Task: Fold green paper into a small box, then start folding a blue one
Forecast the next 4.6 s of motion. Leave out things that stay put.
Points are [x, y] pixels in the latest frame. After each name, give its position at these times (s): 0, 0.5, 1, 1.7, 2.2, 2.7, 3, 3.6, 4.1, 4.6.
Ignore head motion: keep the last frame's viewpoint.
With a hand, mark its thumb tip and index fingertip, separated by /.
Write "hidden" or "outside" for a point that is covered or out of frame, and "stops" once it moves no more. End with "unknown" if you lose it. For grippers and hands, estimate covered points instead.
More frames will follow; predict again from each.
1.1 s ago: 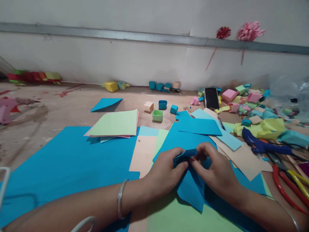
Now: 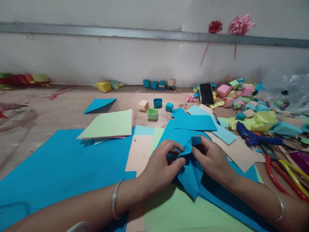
partly folded blue paper: [191, 169] [190, 172] [192, 177] [195, 179] [196, 180] [196, 176] [194, 178] [189, 185] [193, 181] [191, 185]
left hand: [183, 158]/[183, 153] [181, 150]/[183, 150] [188, 157]/[183, 156] [187, 154]/[181, 154] [186, 153]/[180, 156] [184, 148]/[179, 153] [186, 150]/[181, 155] [188, 153]/[185, 158] stops
right hand: [191, 146]/[193, 151] [189, 152]/[187, 153] [193, 157]/[185, 156] [194, 154]/[196, 156] [201, 157]/[199, 159] [198, 154]/[192, 153] [194, 152]/[189, 151] [195, 156]/[191, 163] [195, 158]/[189, 160] [191, 159]/[199, 166]

